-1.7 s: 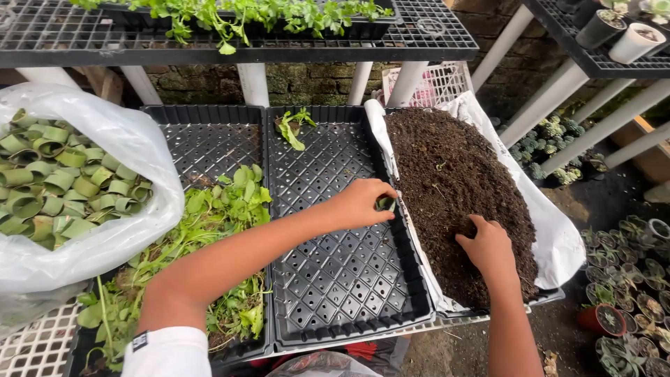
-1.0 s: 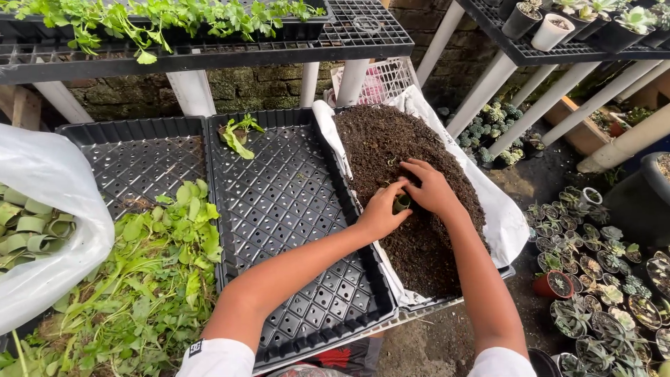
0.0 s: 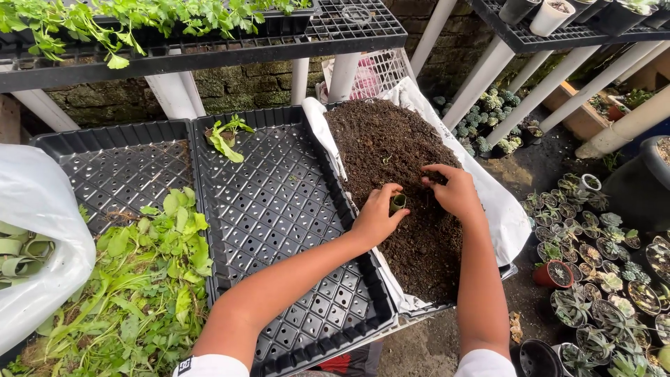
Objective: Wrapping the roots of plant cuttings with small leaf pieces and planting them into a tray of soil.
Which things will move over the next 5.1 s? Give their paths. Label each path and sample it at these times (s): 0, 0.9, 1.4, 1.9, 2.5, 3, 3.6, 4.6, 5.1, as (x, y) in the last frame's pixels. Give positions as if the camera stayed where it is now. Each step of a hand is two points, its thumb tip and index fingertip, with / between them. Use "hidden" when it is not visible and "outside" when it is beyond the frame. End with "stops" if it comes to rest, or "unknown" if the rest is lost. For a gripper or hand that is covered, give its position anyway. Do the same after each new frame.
long-stemmed cutting with oval leaves: hidden hidden (176, 202) (149, 170) (145, 128) (183, 187) (100, 138) (107, 180) (124, 174)
left hand: (407, 210)/(399, 190) (344, 210)/(348, 196) (127, 236)/(146, 208) (72, 186)/(93, 187) (136, 182)/(138, 195) (158, 214)/(154, 219) (118, 192)/(118, 201) (149, 204)/(148, 178) (159, 226)/(164, 222)
right hand: (429, 181)/(424, 169) (420, 190)/(419, 180) stops

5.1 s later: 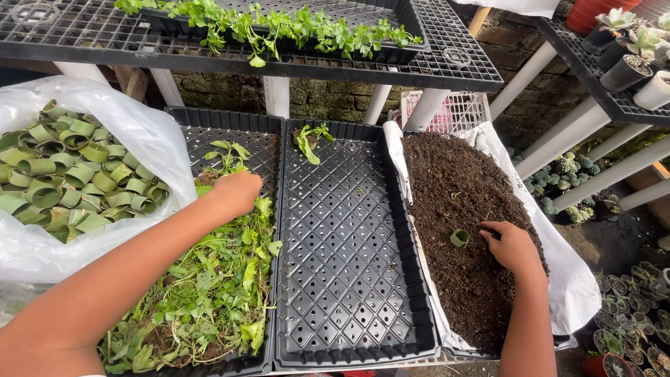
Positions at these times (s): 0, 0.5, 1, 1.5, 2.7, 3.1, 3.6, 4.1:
left hand: (243, 200)/(246, 198) (245, 194)/(238, 201) (248, 173)/(248, 176) (243, 184)/(236, 190) (275, 178)/(276, 165) (280, 167)/(283, 161) (275, 170)/(277, 161) (351, 157)/(355, 152)

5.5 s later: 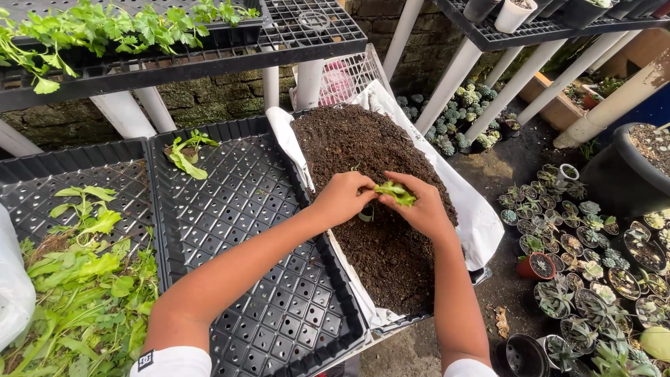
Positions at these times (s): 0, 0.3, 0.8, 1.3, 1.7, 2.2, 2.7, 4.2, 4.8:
seedling with ruffled light green leaves: (394, 193) (375, 201) (369, 200) (366, 199) (369, 195) (364, 196) (353, 173) (332, 222) (363, 202)
left hand: (373, 190)/(375, 188) (365, 197)/(370, 197) (362, 198)/(365, 194) (360, 198)/(367, 193) (360, 193)/(365, 190) (355, 192)/(363, 186) (359, 178)/(360, 202) (367, 197)/(371, 209) (355, 198)/(359, 199)
right hand: (378, 196)/(384, 170) (389, 229)/(395, 200) (393, 217)/(390, 204) (386, 211)/(380, 193) (383, 207)/(378, 194) (379, 214)/(372, 192) (371, 216)/(371, 184) (377, 198)/(387, 166) (364, 219)/(370, 211)

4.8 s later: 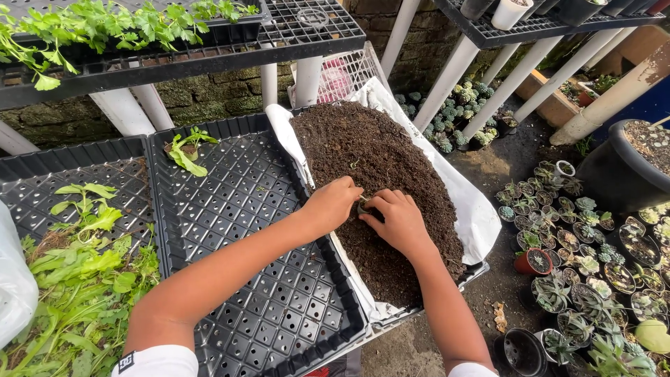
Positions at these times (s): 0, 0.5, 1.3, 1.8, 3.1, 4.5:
left hand: (353, 195)/(358, 196) (349, 201)/(353, 201) (345, 205)/(352, 203) (345, 206)/(354, 201) (359, 201)/(360, 200) (359, 196)/(360, 198)
right hand: (363, 216)/(369, 209) (372, 230)/(378, 205) (365, 220)/(369, 184) (384, 215)/(380, 201) (370, 229)/(379, 202) (382, 212)/(368, 207)

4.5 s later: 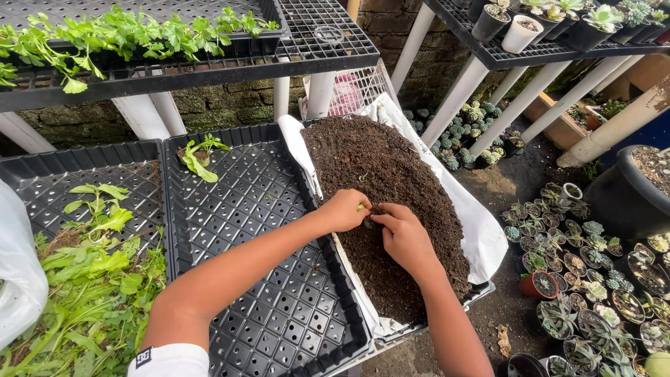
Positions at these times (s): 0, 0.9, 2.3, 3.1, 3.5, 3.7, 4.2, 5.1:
seedling with ruffled light green leaves: (361, 207) (361, 211) (356, 193) (361, 190) (358, 189) (357, 188) (355, 189) (350, 187)
left hand: (365, 208)/(367, 210) (368, 211)/(368, 203) (381, 206)/(370, 204) (381, 196)/(377, 199) (380, 202)/(373, 204) (379, 201)/(371, 205) (379, 191)/(374, 201) (370, 180)/(368, 201)
right hand: (388, 225)/(374, 219) (394, 222)/(377, 217) (379, 237)/(384, 201) (388, 202)/(384, 189) (388, 202)/(388, 186) (392, 200)/(388, 192) (393, 217)/(394, 199) (401, 229)/(400, 211)

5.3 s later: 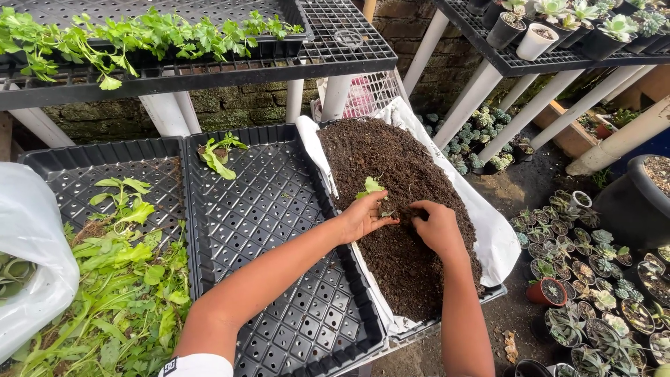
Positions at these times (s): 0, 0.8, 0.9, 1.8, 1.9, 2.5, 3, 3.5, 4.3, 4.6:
left hand: (392, 185)/(385, 202) (397, 190)/(387, 199) (398, 196)/(389, 201) (393, 190)/(384, 196) (399, 199)/(390, 201) (404, 205)/(383, 204) (401, 182)/(389, 203) (402, 207)/(383, 207) stops
right hand: (414, 219)/(411, 206) (400, 203)/(397, 190) (399, 202)/(399, 189) (408, 201)/(399, 183) (409, 206)/(402, 185) (412, 223)/(408, 212) (409, 206)/(401, 186) (408, 218)/(401, 208) (414, 203)/(406, 192) (392, 223)/(394, 191)

